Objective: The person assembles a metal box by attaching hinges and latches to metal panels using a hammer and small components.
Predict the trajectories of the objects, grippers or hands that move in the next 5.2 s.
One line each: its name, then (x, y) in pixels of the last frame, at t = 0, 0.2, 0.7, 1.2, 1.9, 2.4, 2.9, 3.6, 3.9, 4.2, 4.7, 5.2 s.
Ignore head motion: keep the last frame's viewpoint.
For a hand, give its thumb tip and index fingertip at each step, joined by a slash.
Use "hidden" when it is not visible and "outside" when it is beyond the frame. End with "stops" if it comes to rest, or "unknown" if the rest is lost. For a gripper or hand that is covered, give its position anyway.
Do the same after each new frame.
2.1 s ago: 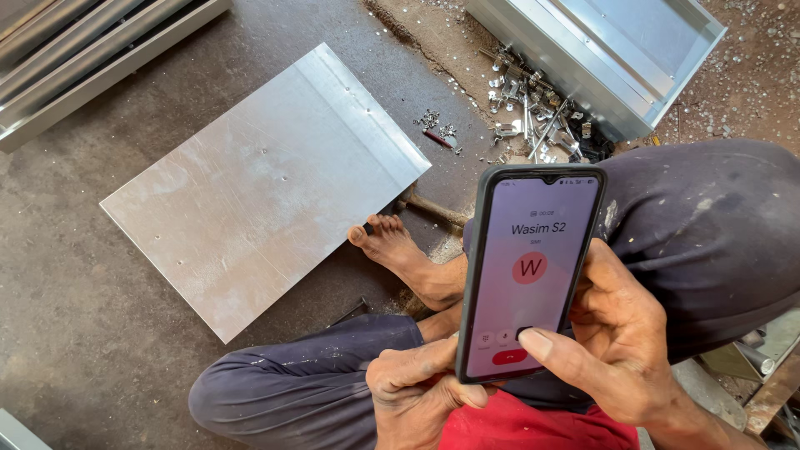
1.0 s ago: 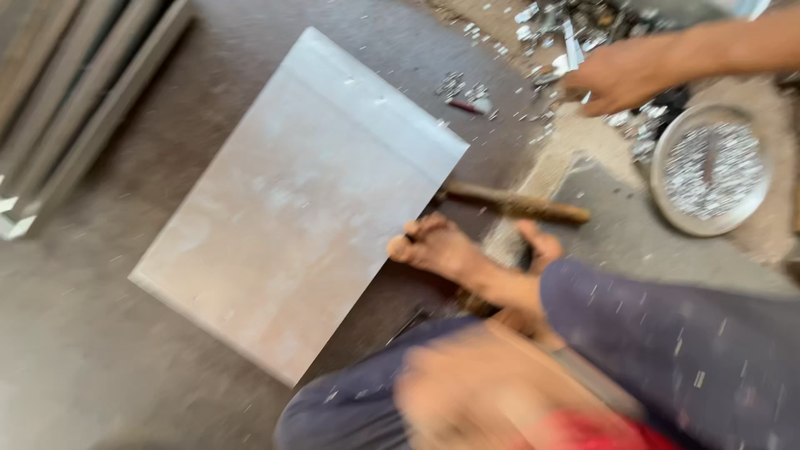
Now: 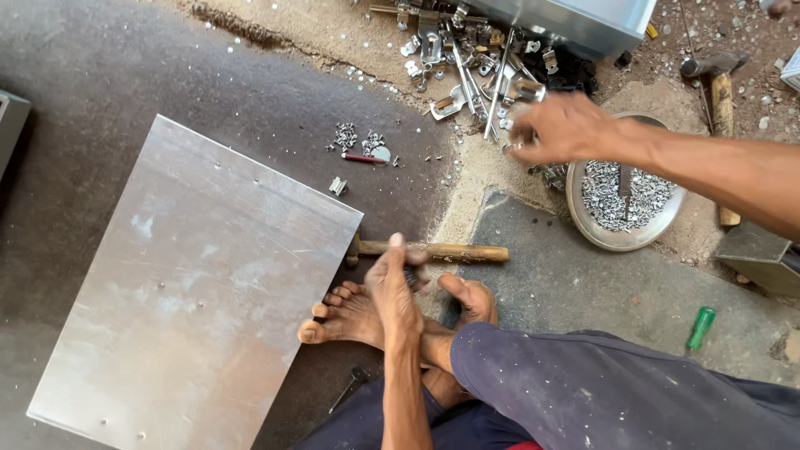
wooden-handled hammer: (438, 252) (438, 252) (438, 252) (476, 218) (472, 224) (476, 255) stops
sliding latch bolt with hasp: (499, 81) (499, 81) (499, 81) (499, 81) (499, 81) (499, 81) (450, 120) (148, 351) (183, 316) (215, 365) (294, 421) (220, 391)
small shiny saddle bracket: hidden hidden hidden hidden hidden (386, 242) (235, 371) (226, 357) (236, 357) (281, 351) (350, 385) (246, 309)
small shiny saddle bracket: hidden hidden hidden hidden hidden hidden hidden hidden hidden (243, 358) (259, 354) (273, 362)
small metal latch staple: hidden hidden hidden hidden hidden hidden (242, 347) (239, 337) (237, 331) (237, 331) (237, 331) (248, 332)
left hand: (395, 242)/(416, 259) (325, 298)/(339, 302) (390, 240)/(374, 210) (386, 244)/(381, 233) (405, 205)/(396, 198) (371, 238)/(369, 232) (252, 368)/(227, 353) (221, 372)/(219, 360) (229, 367)/(229, 357) (239, 354)/(224, 348) (253, 358)/(256, 342) (245, 329)/(238, 321)
right hand: (526, 149)/(533, 145) (491, 70)/(499, 63) (405, 211)/(402, 206) (479, 230)/(477, 211) (472, 240)/(473, 228) (523, 146)/(520, 120) (327, 310)/(309, 315) (255, 304)/(265, 306) (274, 295)/(288, 301) (300, 299)/(306, 306) (332, 363)/(362, 345) (290, 327)/(296, 333)

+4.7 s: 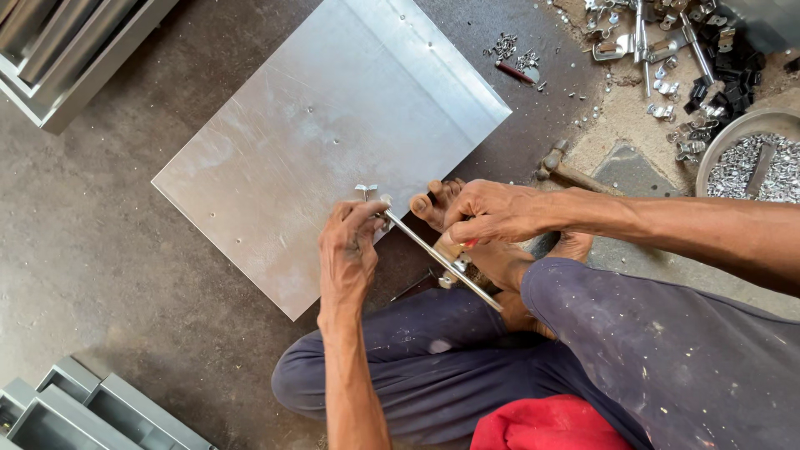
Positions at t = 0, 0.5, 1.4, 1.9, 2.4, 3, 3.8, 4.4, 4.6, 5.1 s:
sliding latch bolt with hasp: (441, 259) (400, 200) (386, 188) (371, 196) (363, 202) (361, 199) (363, 197) (373, 198) (377, 181) (374, 184)
short red pencil: (514, 72) (514, 72) (514, 72) (514, 72) (514, 72) (514, 72) (514, 72) (514, 72) (500, 85) (462, 123)
small shiny saddle bracket: (455, 271) (395, 165) (390, 151) (362, 167) (349, 179) (349, 175) (348, 174) (338, 155) (344, 144) (341, 146)
small shiny saddle bracket: (382, 212) (401, 221) (384, 208) (378, 214) (373, 215) (371, 213) (372, 212) (382, 200) stops
small metal latch staple: (366, 189) (371, 194) hidden hidden hidden hidden hidden (404, 168) (409, 163) (409, 163)
left hand: (373, 216)/(383, 202) (365, 192)/(365, 181) (443, 319)/(439, 311) (382, 274)/(365, 251) (382, 223)/(370, 212) (378, 221)/(365, 211) (360, 204)/(348, 198) (343, 162)/(307, 153) (370, 187)/(311, 145) (382, 195)/(326, 139)
right hand: (450, 244)/(476, 243) (432, 194)/(422, 208) (424, 184)/(410, 177) (403, 183)/(389, 177) (403, 200)/(372, 188) (401, 199)/(372, 185) (401, 191)/(374, 186) (416, 174)/(391, 160) (503, 47)/(507, 24) (527, 63)/(530, 48)

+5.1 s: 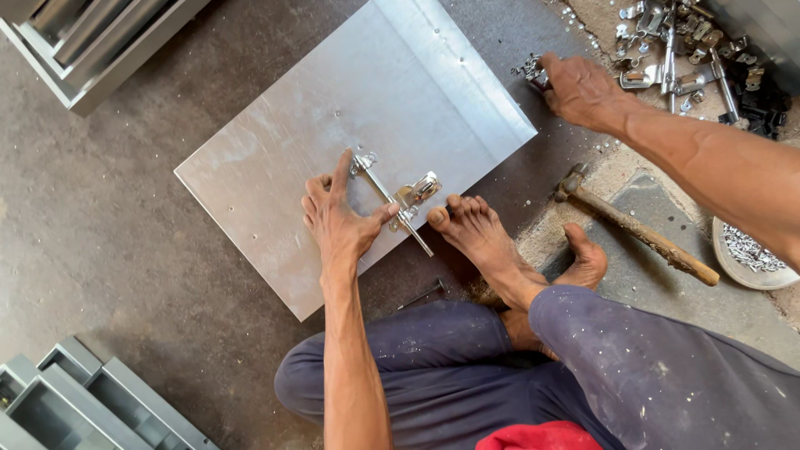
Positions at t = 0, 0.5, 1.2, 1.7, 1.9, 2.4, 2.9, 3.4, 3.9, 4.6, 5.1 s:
short red pencil: (480, 152) (434, 192) (422, 214) (406, 223) (406, 227) (368, 145) (364, 155) (360, 167) (366, 166) (448, 181) (448, 181)
small shiny saddle bracket: (361, 161) (357, 165) (356, 170) (357, 166) (358, 167) (354, 170) (353, 169) (350, 175) (351, 176) (363, 166) (360, 169)
small shiny saddle bracket: (401, 217) (393, 225) (389, 231) (391, 230) (391, 229) (392, 227) (393, 227) (395, 226) (397, 225) stops
right hand: (551, 91)/(555, 76) (424, 205)/(419, 194) (414, 223)/(400, 209) (399, 240)/(383, 221) (401, 241)/(386, 222) (366, 156)/(364, 146) (365, 165)/(362, 155) (359, 178)/(352, 169) (363, 174)/(357, 165) (444, 172)/(451, 185) (445, 172)/(448, 184)

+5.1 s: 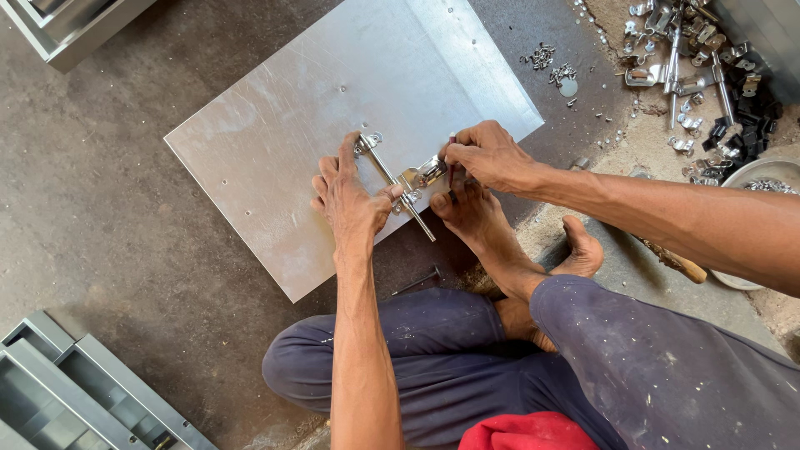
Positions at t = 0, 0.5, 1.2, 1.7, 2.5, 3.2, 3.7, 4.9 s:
sliding latch bolt with hasp: (396, 188) (395, 186) (403, 189) (389, 189) (396, 193) (398, 194) (285, 231) (221, 310)
short red pencil: (451, 162) (449, 160) (453, 159) (457, 158) (445, 182) (485, 148) hidden (512, 186)
small shiny saddle bracket: (366, 144) (364, 143) (365, 145) (365, 145) (365, 147) (367, 147) hidden (192, 289)
small shiny saddle bracket: (404, 201) (403, 199) (408, 201) (402, 200) (406, 200) (409, 201) hidden (236, 316)
left hand: (406, 196)/(359, 137) (404, 194)/(356, 137) (398, 187)/(353, 148) (393, 193)/(379, 174) (423, 191)/(416, 172) (426, 195)/(401, 153) (265, 226)/(280, 230) (257, 241)/(257, 241)
right hand: (449, 153)/(451, 166) (448, 152)/(445, 162) (435, 175)/(431, 182) (456, 167)/(452, 156) (443, 189)/(437, 174) (474, 168)/(478, 160) (427, 185)/(427, 172) (532, 101)/(534, 100)

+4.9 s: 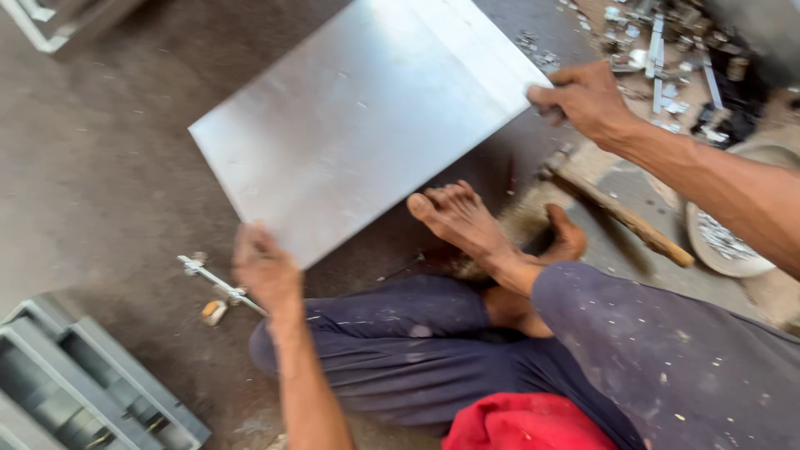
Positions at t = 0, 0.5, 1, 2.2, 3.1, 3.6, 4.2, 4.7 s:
flat rectangular metal panel: (369, 115) (352, 129) (342, 129) (342, 129) (350, 146) (356, 143) (345, 119) (353, 127)
wooden-handled hammer: (616, 214) (616, 214) (616, 214) (616, 214) (616, 214) (616, 214) (616, 214) (594, 225)
flat-headed steel punch: hidden (291, 332) hidden hidden (233, 211) (218, 213) (232, 222) (285, 209)
left hand: (255, 226)/(255, 228) (301, 272)/(289, 257) (457, 355)/(469, 340) (394, 284)/(378, 268) (238, 241)/(232, 237) (235, 243)/(233, 246) (242, 243)/(245, 243) (295, 247)/(288, 240)
right hand: (531, 96)/(533, 96) (536, 110)/(542, 93) (519, 187)/(512, 174) (424, 233)/(413, 228) (527, 131)/(524, 129) (532, 121)/(526, 130) (532, 130)/(529, 136) (602, 254)/(624, 231)

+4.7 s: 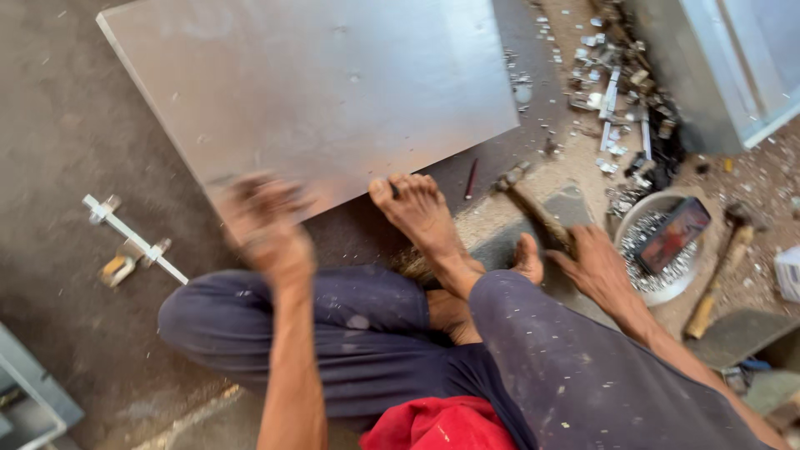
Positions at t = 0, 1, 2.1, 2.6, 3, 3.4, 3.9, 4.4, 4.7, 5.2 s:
wooden-handled hammer: (546, 225) (497, 195) (539, 184) (494, 194) (553, 166) (540, 155) (543, 164) (542, 165) (561, 69) (453, 154)
flat-headed steel punch: (251, 157) (374, 155) (405, 144) (406, 144) (419, 110) (410, 99) (426, 119) (428, 117) (187, 148) (276, 122)
left hand: (272, 191)/(265, 182) (382, 155)/(381, 144) (408, 150)/(405, 139) (403, 146)/(403, 130) (425, 118)/(422, 108) (426, 111)/(426, 101) (433, 126)/(428, 119) (427, 127)/(428, 125) (231, 142)/(215, 129) (286, 124)/(297, 115)
right hand: (550, 251)/(569, 234) (526, 237)/(515, 202) (560, 233)/(559, 190) (532, 231)/(524, 205) (573, 215)/(573, 183) (556, 195)/(549, 168) (561, 206)/(560, 174) (560, 205)/(554, 177) (543, 113)/(561, 118) (472, 185)/(466, 164)

